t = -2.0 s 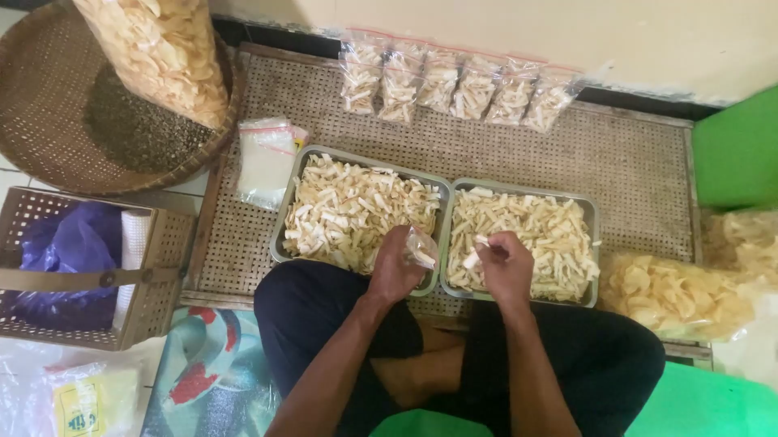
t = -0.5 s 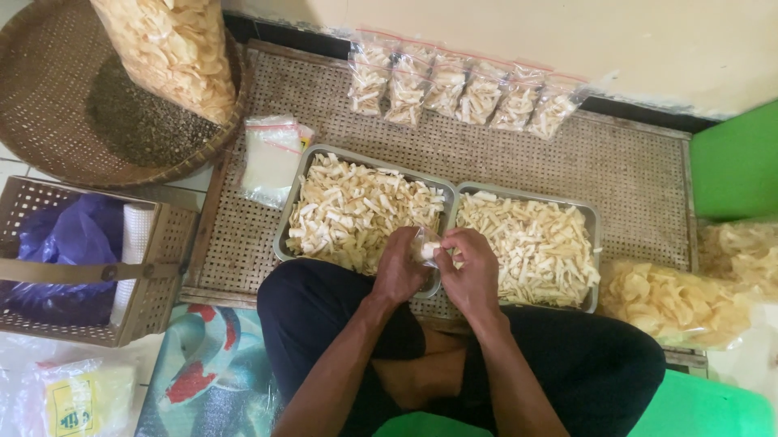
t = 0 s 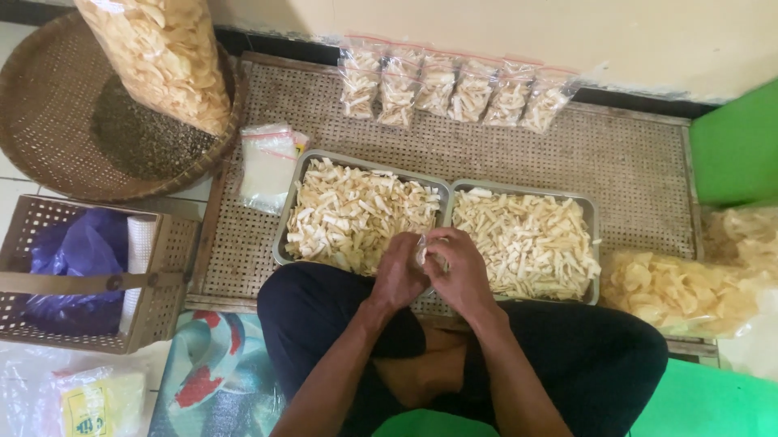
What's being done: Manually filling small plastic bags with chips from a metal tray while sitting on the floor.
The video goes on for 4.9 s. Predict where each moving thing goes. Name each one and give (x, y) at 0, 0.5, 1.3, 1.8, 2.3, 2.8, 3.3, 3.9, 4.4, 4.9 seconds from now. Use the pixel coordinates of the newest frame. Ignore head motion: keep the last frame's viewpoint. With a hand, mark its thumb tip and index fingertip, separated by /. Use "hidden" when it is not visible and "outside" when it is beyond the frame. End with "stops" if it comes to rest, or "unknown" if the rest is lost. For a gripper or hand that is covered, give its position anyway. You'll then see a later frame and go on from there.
small clear zip bag of chips: (421, 251) (444, 251) (457, 260) (452, 242) (419, 235) (423, 242) stops
left hand: (430, 273)/(429, 240) (467, 276)/(443, 243) (482, 282)/(465, 255) (486, 268)/(454, 224) (447, 243)/(424, 224) (444, 250)/(424, 225) (445, 248)/(427, 224) (439, 259)/(433, 230) (440, 256)/(433, 235) (442, 248)/(424, 224)
right hand: (424, 255)/(427, 256) (457, 253)/(457, 250) (477, 260)/(483, 251) (470, 248)/(476, 246) (464, 237)/(471, 230) (459, 261)/(460, 243) (477, 252)/(489, 250) (433, 247)/(436, 239) (442, 237)/(438, 233) (461, 275)/(463, 261)

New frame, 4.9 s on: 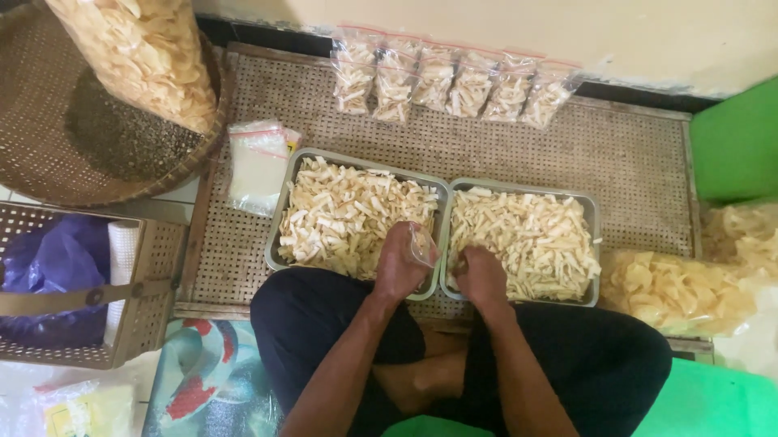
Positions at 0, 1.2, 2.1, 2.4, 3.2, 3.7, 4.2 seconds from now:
small clear zip bag of chips: (422, 246) (426, 246) (422, 250) (431, 238) (501, 242) (508, 271) (516, 272)
left hand: (440, 250)/(422, 226) (441, 251)/(425, 229) (431, 266)/(422, 229) (441, 255)/(427, 227) (513, 283)/(500, 237) (518, 298)/(512, 240) (524, 303)/(513, 243)
right hand: (459, 276)/(460, 262) (439, 234)/(442, 230) (427, 245)/(423, 238) (429, 261)/(427, 254) (547, 260)/(523, 230) (564, 272)/(548, 256) (566, 269)/(558, 248)

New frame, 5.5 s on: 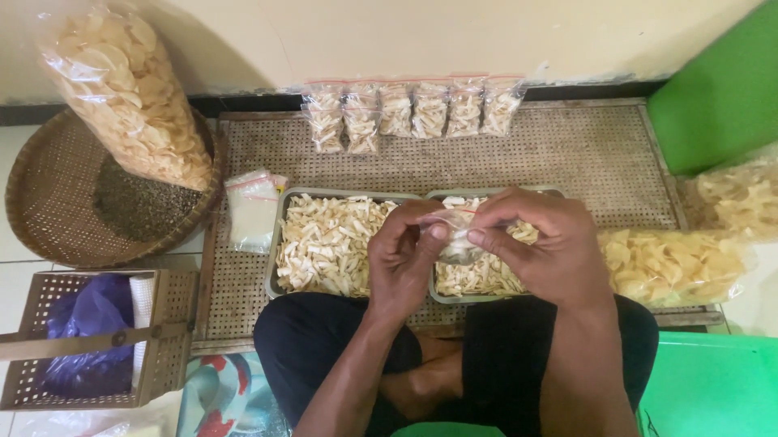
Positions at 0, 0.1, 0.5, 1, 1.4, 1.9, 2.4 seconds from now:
small clear zip bag of chips: (457, 235) (458, 236) (464, 241) (469, 257) (476, 260) (478, 262) (471, 260)
left hand: (444, 229)/(444, 217) (440, 224)/(446, 215) (449, 224)/(445, 213) (452, 232)/(450, 233) (469, 243)/(463, 238) (475, 243)/(479, 251) (460, 244)/(451, 255)
right hand: (466, 236)/(473, 231) (474, 232)/(472, 219) (473, 220)/(475, 214) (481, 231)/(485, 227) (485, 232)/(491, 244) (480, 244)/(479, 255) (477, 252)/(479, 232)

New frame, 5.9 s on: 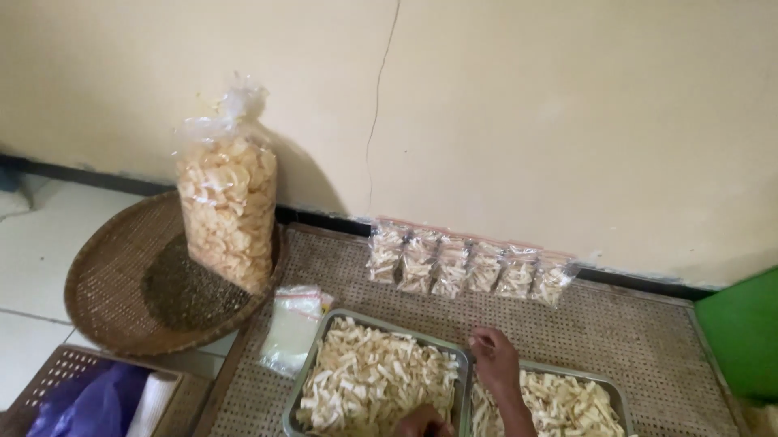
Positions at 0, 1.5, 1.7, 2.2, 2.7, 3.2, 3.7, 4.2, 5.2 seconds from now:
small clear zip bag: hidden (281, 325) (283, 327) (280, 324) (290, 329) (307, 324) (367, 358) (401, 423) outside
left hand: (454, 421)/outside (293, 344)/(291, 346) (295, 341)/(292, 343) (289, 344)/(287, 349) (288, 331)/(288, 321) (294, 334)/(292, 340) (337, 351)/(334, 357) (371, 395)/(360, 406) (290, 317)/(289, 311)
right hand: (473, 339)/(474, 333) (310, 318)/(314, 329) (312, 316)/(317, 327) (307, 300)/(314, 310) (302, 317)/(300, 317) (327, 320)/(324, 317) (398, 365)/(400, 366) (437, 431)/(439, 436) outside

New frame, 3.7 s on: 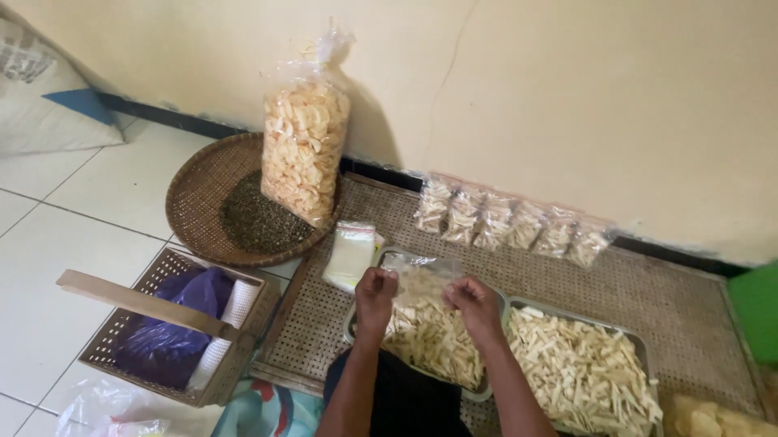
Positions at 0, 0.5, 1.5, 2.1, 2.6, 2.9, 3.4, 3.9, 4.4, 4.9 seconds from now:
small clear zip bag: (421, 282) (448, 335) (604, 363) (561, 357) (511, 373) (506, 367) (517, 401) (518, 388) (496, 376) (512, 374)
left hand: (394, 274)/(391, 279) (423, 312)/(413, 319) (358, 239)/(355, 236) (424, 274)/(422, 270) (538, 396)/(528, 389) (527, 387)/(525, 392) (520, 388)/(513, 397) (520, 384)/(513, 392) (511, 386)/(507, 397) (517, 392)/(512, 402)
right hand: (448, 289)/(449, 291) (480, 343)/(482, 348) (619, 381)/(615, 380) (568, 372)/(559, 371) (526, 402)/(528, 404) (521, 402)/(522, 404) (524, 394)/(523, 403) (519, 400)/(518, 402) (515, 392)/(526, 383) (531, 387)/(533, 387)

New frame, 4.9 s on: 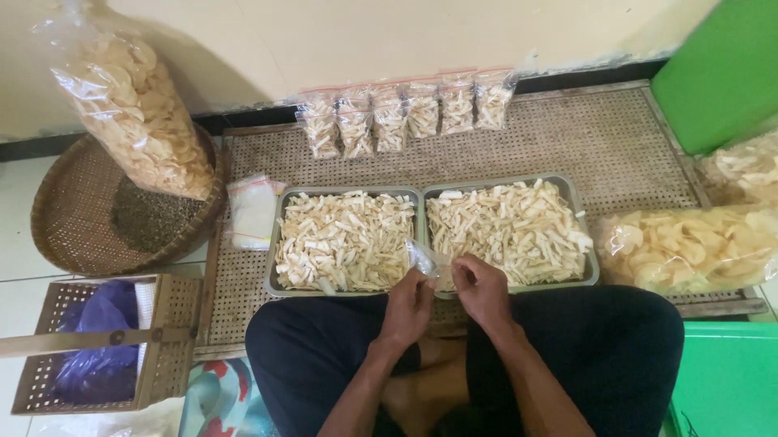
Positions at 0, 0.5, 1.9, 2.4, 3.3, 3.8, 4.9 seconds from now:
small clear zip bag: (427, 263) (430, 276) (420, 257) (415, 241) (427, 238) (426, 240) (419, 238)
left hand: (432, 278)/(430, 289) (451, 287)/(422, 272) (410, 248)/(412, 243) (402, 234)/(408, 224) (413, 226)/(415, 225) (420, 228)/(421, 225) (406, 228)/(409, 222)
right hand: (451, 267)/(452, 267) (440, 277)/(443, 275) (453, 263)/(460, 250) (452, 268)/(453, 263) (444, 226)/(440, 214) (437, 227)/(433, 226) (427, 228)/(430, 227)

